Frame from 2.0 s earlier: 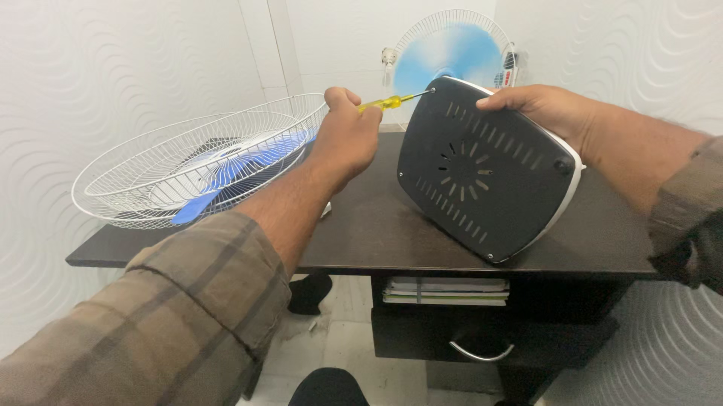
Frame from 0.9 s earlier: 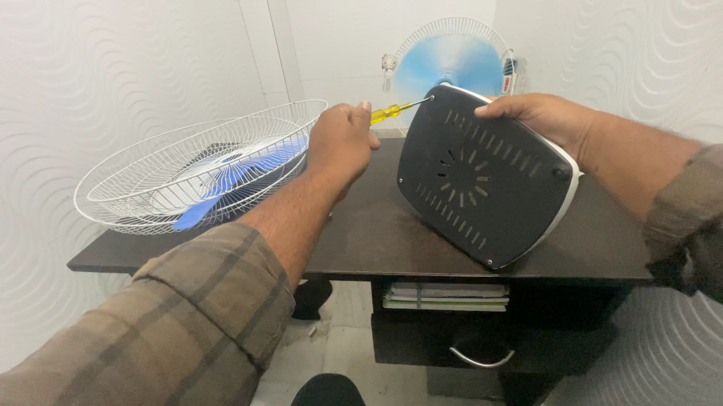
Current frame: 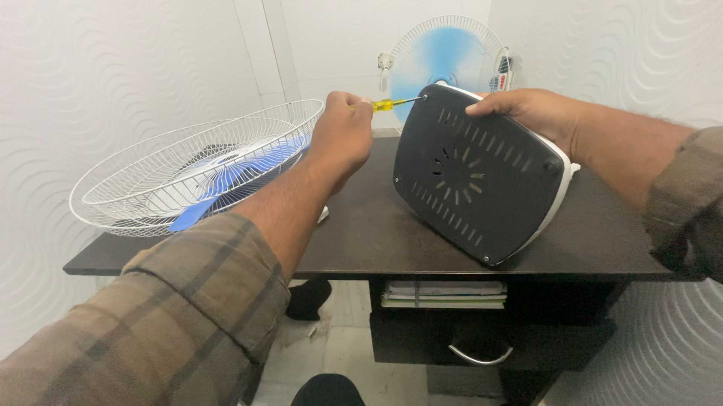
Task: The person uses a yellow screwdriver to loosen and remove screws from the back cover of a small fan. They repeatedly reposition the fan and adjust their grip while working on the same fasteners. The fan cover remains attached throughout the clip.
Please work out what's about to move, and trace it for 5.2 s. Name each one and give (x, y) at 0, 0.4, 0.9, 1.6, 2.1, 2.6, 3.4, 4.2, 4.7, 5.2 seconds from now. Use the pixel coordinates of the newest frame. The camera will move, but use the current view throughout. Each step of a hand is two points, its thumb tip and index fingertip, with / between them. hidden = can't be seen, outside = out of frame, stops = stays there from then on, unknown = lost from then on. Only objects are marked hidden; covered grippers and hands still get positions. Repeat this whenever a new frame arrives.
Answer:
left hand: (364, 104)/(355, 107) (365, 97)/(354, 113) (373, 105)/(360, 118) (372, 111)/(361, 125) (374, 123)/(361, 120) (372, 102)/(363, 113) (366, 105)/(360, 130) (369, 105)/(356, 115) (368, 101)/(351, 117) (375, 116)/(359, 120)

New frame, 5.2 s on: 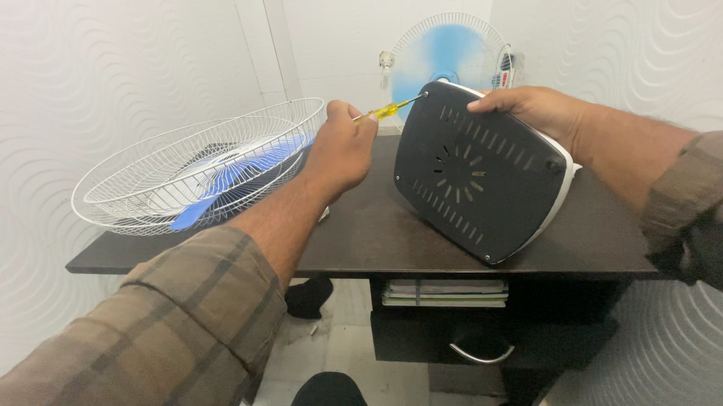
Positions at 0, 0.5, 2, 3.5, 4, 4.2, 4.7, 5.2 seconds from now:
left hand: (372, 115)/(355, 120) (374, 119)/(352, 115) (384, 120)/(365, 117) (372, 118)/(356, 127) (364, 106)/(345, 106) (359, 110)/(352, 118) (369, 102)/(357, 115) (364, 93)/(350, 123)

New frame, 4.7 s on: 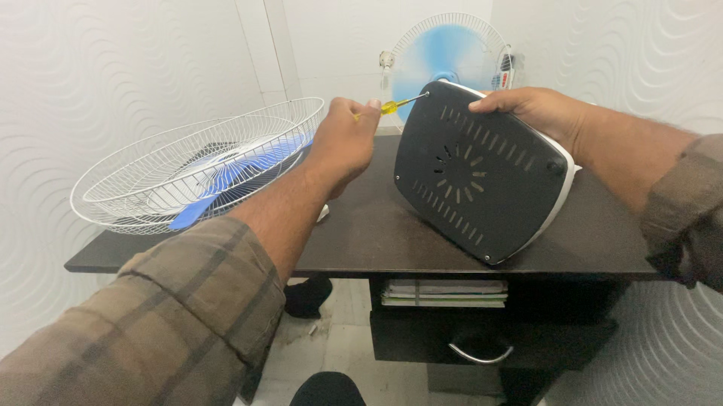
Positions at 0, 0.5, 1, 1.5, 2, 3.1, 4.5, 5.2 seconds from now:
yellow screwdriver: (389, 107) (389, 105) (389, 109) (390, 112) (390, 114) (418, 108) (389, 181) (393, 203)
white fan body with black base cover: (483, 171) (485, 172) (486, 172) (485, 172) (484, 173) (484, 173) (485, 173) (469, 166)
left hand: (373, 103)/(360, 116) (367, 95)/(353, 124) (374, 114)/(361, 122) (373, 115)/(362, 120) (362, 112)/(362, 142) (387, 106)/(387, 140) (369, 190)/(359, 186) (372, 212)/(369, 199)
right hand: (481, 107)/(470, 126) (480, 106)/(470, 127) (478, 105)/(467, 128) (481, 105)/(470, 125) (480, 108)/(469, 128) (479, 107)/(468, 126) (498, 119)/(479, 118) (480, 130)/(473, 123)

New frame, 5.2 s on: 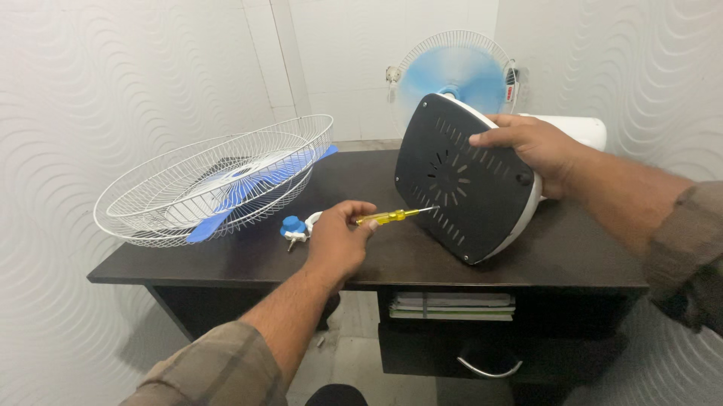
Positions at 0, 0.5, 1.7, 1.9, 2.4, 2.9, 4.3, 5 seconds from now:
yellow screwdriver: (395, 215) (408, 239) (406, 242) (407, 244) (408, 243) (410, 240) (348, 190) (350, 184)
white fan body with black base cover: (472, 178) (472, 175) (467, 166) (468, 166) (468, 167) (468, 166) (445, 177) (438, 180)
left hand: (375, 225)/(372, 212) (386, 244)/(389, 233) (384, 246)/(387, 236) (383, 246)/(388, 239) (384, 242)/(386, 239) (387, 221)/(381, 242) (341, 195)/(356, 228) (349, 195)/(359, 215)
right hand: (483, 143)/(475, 135) (482, 207)/(519, 168) (464, 227)/(487, 197) (464, 227)/(487, 198) (465, 226)/(486, 203) (466, 225)/(483, 206) (487, 184)/(462, 154) (481, 181)/(465, 158)

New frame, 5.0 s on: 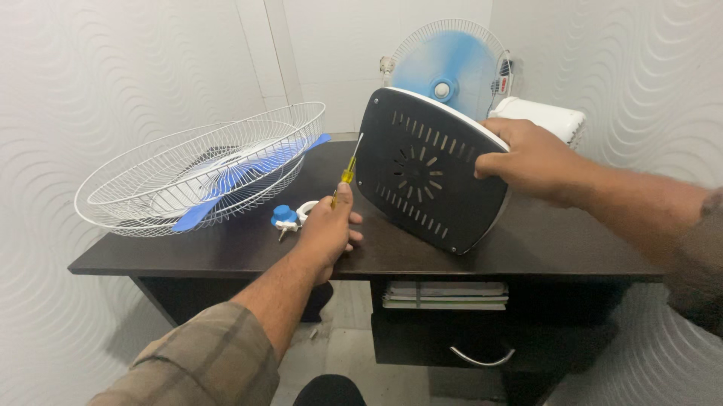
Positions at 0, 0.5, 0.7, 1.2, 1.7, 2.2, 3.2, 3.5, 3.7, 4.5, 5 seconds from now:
yellow screwdriver: (347, 175) (357, 146) (370, 141) (427, 139) (430, 141) (390, 130) (385, 112) (382, 109) stops
white fan body with black base cover: (436, 170) (448, 176) (446, 177) (471, 179) (482, 178) (478, 178) stops
left hand: (346, 185)/(355, 206) (347, 161)/(356, 175) (358, 157)/(369, 170) (407, 154)/(420, 178) (411, 152)/(421, 176) (374, 143)/(382, 158) (365, 118)/(368, 124) (362, 114)/(365, 122) (362, 116)/(361, 125) (351, 94)/(362, 117) (360, 97)/(355, 118)
right hand: (479, 172)/(463, 149) (492, 130)/(477, 150) (493, 128)/(491, 137) (501, 175)/(490, 155) (515, 184)/(512, 161) (503, 72)/(475, 130) (461, 123)/(451, 122) (458, 120)/(453, 123) (459, 121)/(456, 117) (460, 120)/(456, 121) (461, 121)/(461, 114)

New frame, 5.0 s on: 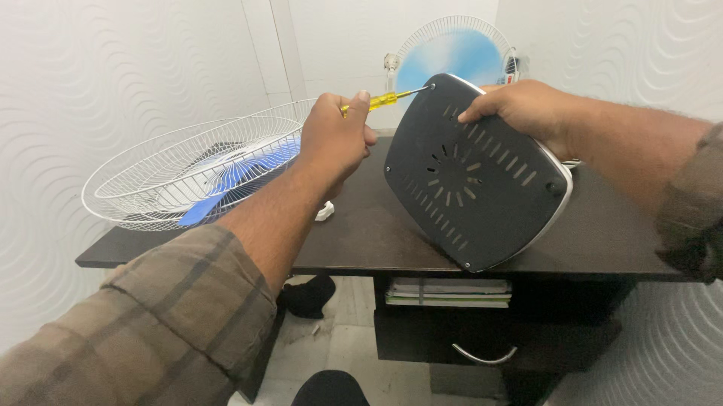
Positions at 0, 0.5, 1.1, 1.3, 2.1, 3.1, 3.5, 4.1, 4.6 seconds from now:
left hand: (366, 93)/(361, 114) (357, 91)/(369, 124) (376, 113)/(370, 102) (377, 108)/(368, 96) (366, 105)/(365, 107) (364, 98)/(363, 104) (357, 91)/(354, 78) (352, 87)/(352, 95) (356, 101)/(356, 99)
right hand: (466, 115)/(466, 109) (463, 113)/(462, 113) (467, 114)/(459, 118) (465, 115)/(457, 117) (466, 113)/(464, 116) (463, 115)/(461, 115) (462, 114)/(458, 114) (465, 114)/(463, 114) (466, 117)/(459, 122)

